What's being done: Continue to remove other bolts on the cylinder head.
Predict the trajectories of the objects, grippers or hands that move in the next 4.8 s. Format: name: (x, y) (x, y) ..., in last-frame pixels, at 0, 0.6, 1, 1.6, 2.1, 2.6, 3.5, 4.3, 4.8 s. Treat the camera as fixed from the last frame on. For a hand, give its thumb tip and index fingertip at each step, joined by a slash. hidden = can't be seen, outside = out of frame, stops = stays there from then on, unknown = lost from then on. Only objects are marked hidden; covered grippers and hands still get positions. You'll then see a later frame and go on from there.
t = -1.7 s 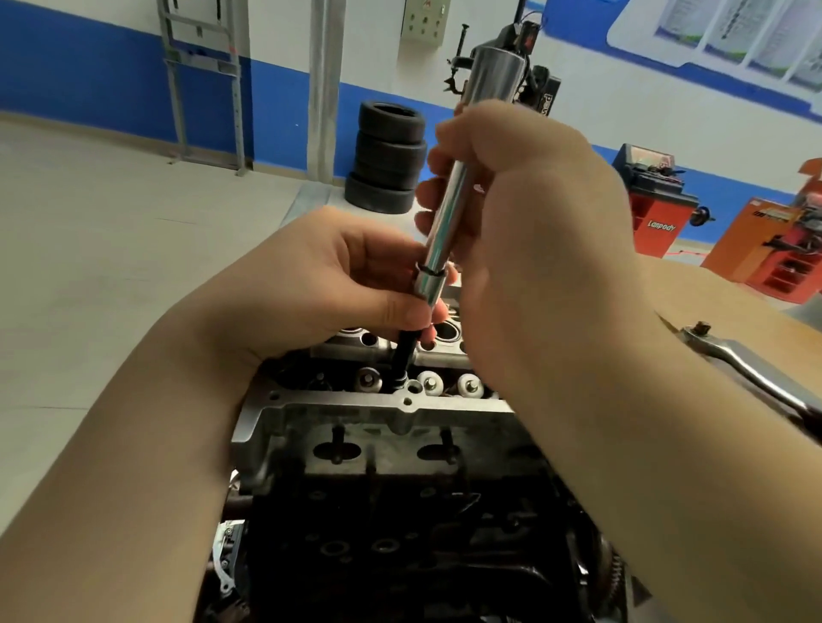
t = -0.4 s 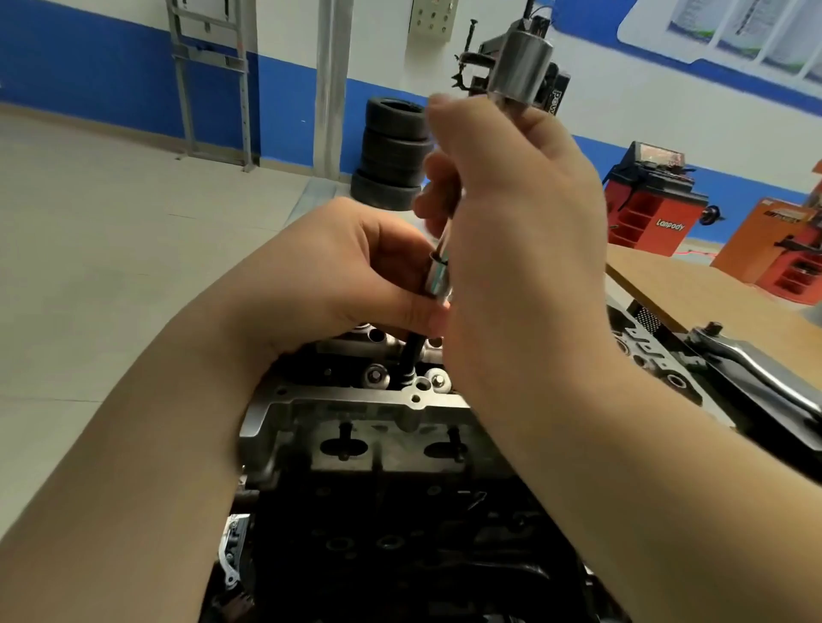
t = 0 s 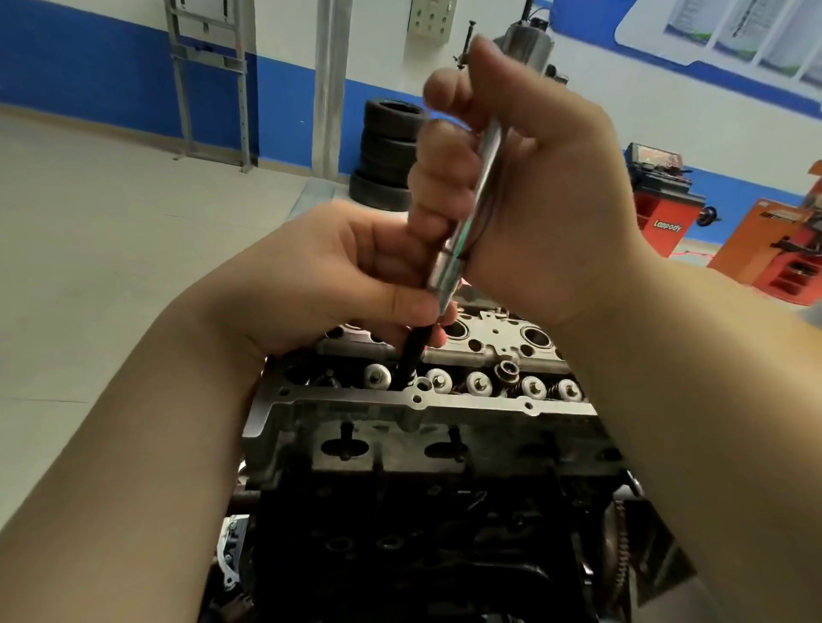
chrome socket extension with black bit: (470, 208) (477, 202) (457, 200) (451, 204) (449, 211) (462, 211) (445, 209) (466, 207) (456, 209)
left hand: (431, 313)/(451, 283) (449, 322)/(477, 268) (436, 329)/(463, 265) (430, 324)/(459, 277) (435, 326)/(470, 288) (442, 329)/(453, 280) (437, 322)/(471, 289) (432, 313)/(458, 286) (437, 324)/(463, 275)
right hand: (458, 76)/(445, 117) (451, 133)/(443, 138) (428, 148)/(420, 135) (424, 167)/(406, 149) (417, 97)/(434, 134) (453, 99)/(450, 134) (397, 72)/(422, 140) (452, 44)/(419, 110) (422, 68)/(440, 139)

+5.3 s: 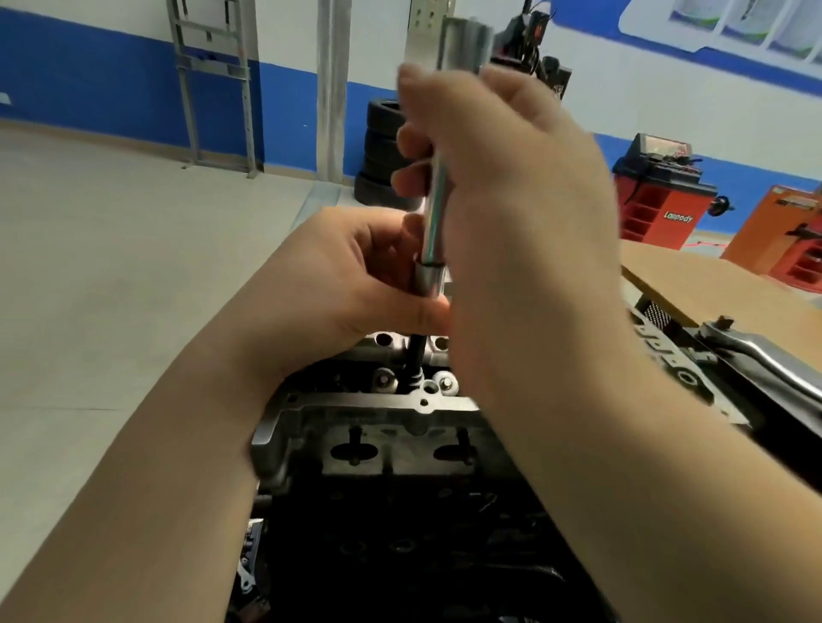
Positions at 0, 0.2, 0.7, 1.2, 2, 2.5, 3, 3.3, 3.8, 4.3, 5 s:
chrome socket extension with black bit: (438, 206) (445, 208) (454, 207) (459, 205) (447, 203) (442, 201) (451, 205) (454, 193) (446, 203) (443, 210) (463, 213)
left hand: (451, 316)/(449, 300) (446, 320)/(478, 286) (443, 321)/(463, 286) (442, 300)/(458, 283) (449, 314)/(463, 268) (443, 306)/(454, 278) (457, 317)/(471, 284) (441, 309)/(464, 279) (446, 320)/(459, 277) (462, 328)/(471, 277) (441, 309)/(454, 273)
right hand: (408, 92)/(427, 100) (415, 59)/(436, 136) (423, 102)/(445, 117) (444, 108)/(462, 93) (412, 69)/(432, 126) (401, 98)/(415, 105) (410, 79)/(427, 117) (437, 11)/(440, 105) (420, 30)/(447, 141) (402, 44)/(436, 132) (413, 87)/(491, 120)

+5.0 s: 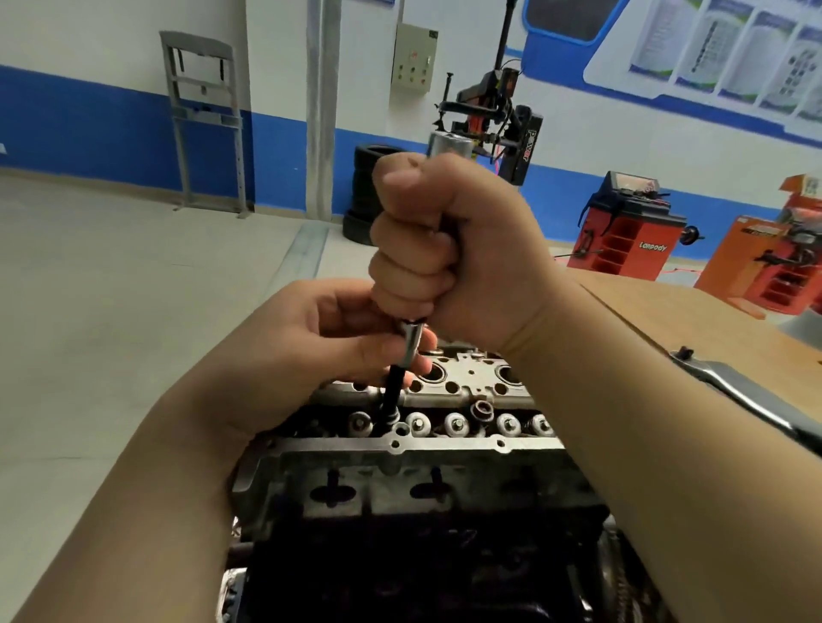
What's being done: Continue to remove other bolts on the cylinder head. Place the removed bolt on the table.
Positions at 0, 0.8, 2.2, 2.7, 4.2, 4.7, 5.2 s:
chrome socket extension with black bit: (421, 280) (414, 276) (404, 271) (413, 272) (407, 226) (400, 165) (345, 212)
long black head bolt: (389, 419) (389, 419) (389, 419) (389, 419) (391, 407) (417, 374) (577, 333)
left hand: (408, 361)/(421, 327) (426, 367)/(413, 321) (409, 345)/(430, 307) (407, 340)/(428, 303) (403, 305)/(417, 275) (417, 226)/(420, 199) (419, 138)/(422, 155)
right hand: (371, 188)/(438, 209) (409, 160)/(423, 168) (429, 222)/(417, 175) (424, 240)/(412, 196) (467, 237)/(428, 230) (374, 377)/(374, 368) (515, 203)/(521, 222)

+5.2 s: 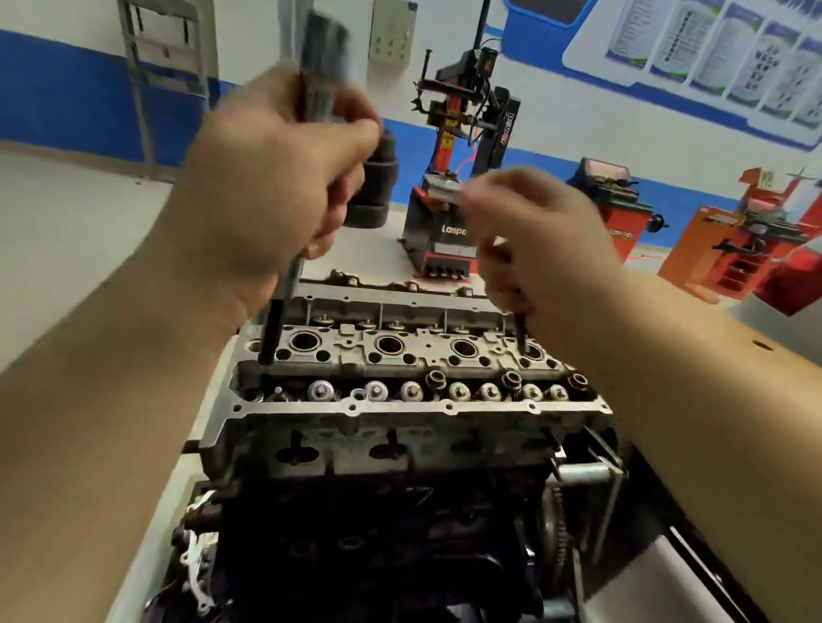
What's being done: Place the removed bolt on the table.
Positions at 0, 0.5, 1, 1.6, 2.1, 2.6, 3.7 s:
chrome socket extension with black bit: (301, 193) (425, 289) (432, 257) (460, 281) (493, 266) (469, 300) (534, 330)
long black head bolt: (516, 308) hidden hidden (626, 287) hidden hidden hidden
long black head bolt: (435, 380) (438, 369) (444, 363) (515, 285) (500, 228) (497, 260) (548, 292)
long black head bolt: (511, 380) (511, 380) (511, 380) (511, 380) (528, 344) (548, 302) (555, 294)
left hand: (369, 126)/(372, 142) (449, 301)/(431, 318) (464, 265)/(435, 286) (567, 252)/(535, 272) (496, 160)/(518, 184) (533, 202)/(536, 236) (567, 245)/(570, 247)
right hand: (460, 189)/(466, 207) (425, 381)/(434, 359) (441, 361)/(443, 353) (572, 208)/(577, 196) (503, 377)/(542, 365) (561, 261)/(563, 276) (572, 375)/(608, 364)

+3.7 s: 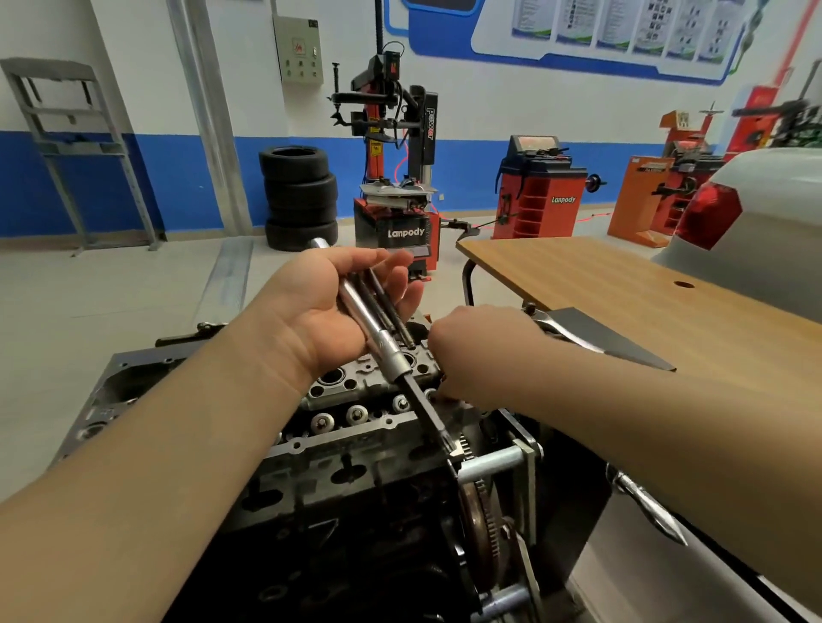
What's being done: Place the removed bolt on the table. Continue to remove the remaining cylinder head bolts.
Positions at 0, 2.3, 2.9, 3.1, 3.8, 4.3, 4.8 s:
chrome socket extension with black bit: (381, 344) (675, 408) (710, 443) (721, 441) (693, 425) (616, 353) (420, 274)
ratchet wrench with black and red handle: (581, 339) (581, 339) (581, 339) (581, 339) (581, 339) (581, 339) (566, 324)
long black head bolt: hidden (692, 398) outside outside outside hidden hidden
long black head bolt: (383, 306) (703, 401) outside outside outside hidden hidden
long black head bolt: (392, 306) (727, 405) outside outside outside hidden hidden
long black head bolt: hidden (732, 410) outside outside outside hidden hidden
left hand: (385, 258)/(402, 255) (746, 354)/(737, 358) (762, 356)/(772, 366) (773, 355)/(782, 367) (744, 344)/(749, 353) (668, 271)/(677, 282) (490, 176)/(496, 196)
right hand: (444, 375)/(459, 360) (697, 377)/(670, 378) outside outside outside (797, 334)/(791, 331) (553, 334)/(561, 337)

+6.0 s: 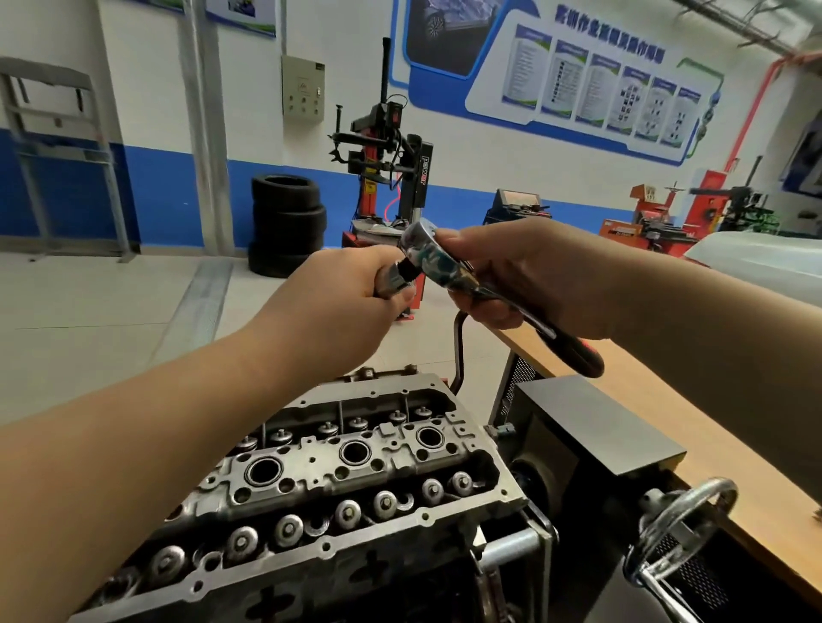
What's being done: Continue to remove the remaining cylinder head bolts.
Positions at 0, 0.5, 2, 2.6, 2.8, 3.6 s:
chrome socket extension with black bit: (388, 280) (439, 280) (454, 333) (461, 328) (469, 332) (470, 335)
ratchet wrench with black and red handle: (501, 298) (641, 348) (445, 283) (447, 268) (466, 273) (493, 301)
left hand: (411, 287)/(420, 305) (458, 288)/(447, 313) (423, 392)/(407, 364) (421, 392)/(404, 364) (423, 384)/(403, 358) (464, 350)/(479, 351)
right hand: (437, 241)/(447, 289) (467, 250)/(482, 323) (443, 268)/(461, 273) (461, 250)/(489, 259) (468, 256)/(499, 265) (457, 258)/(484, 268)

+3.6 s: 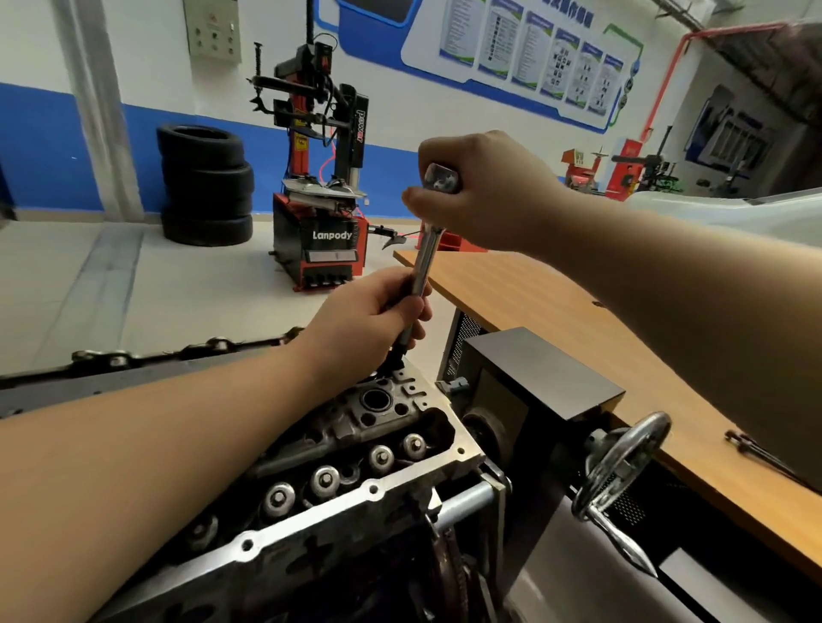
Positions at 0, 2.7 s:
ratchet wrench with black and red handle: (460, 184) (572, 218)
right hand: (401, 187)/(432, 198) (494, 205)/(473, 197)

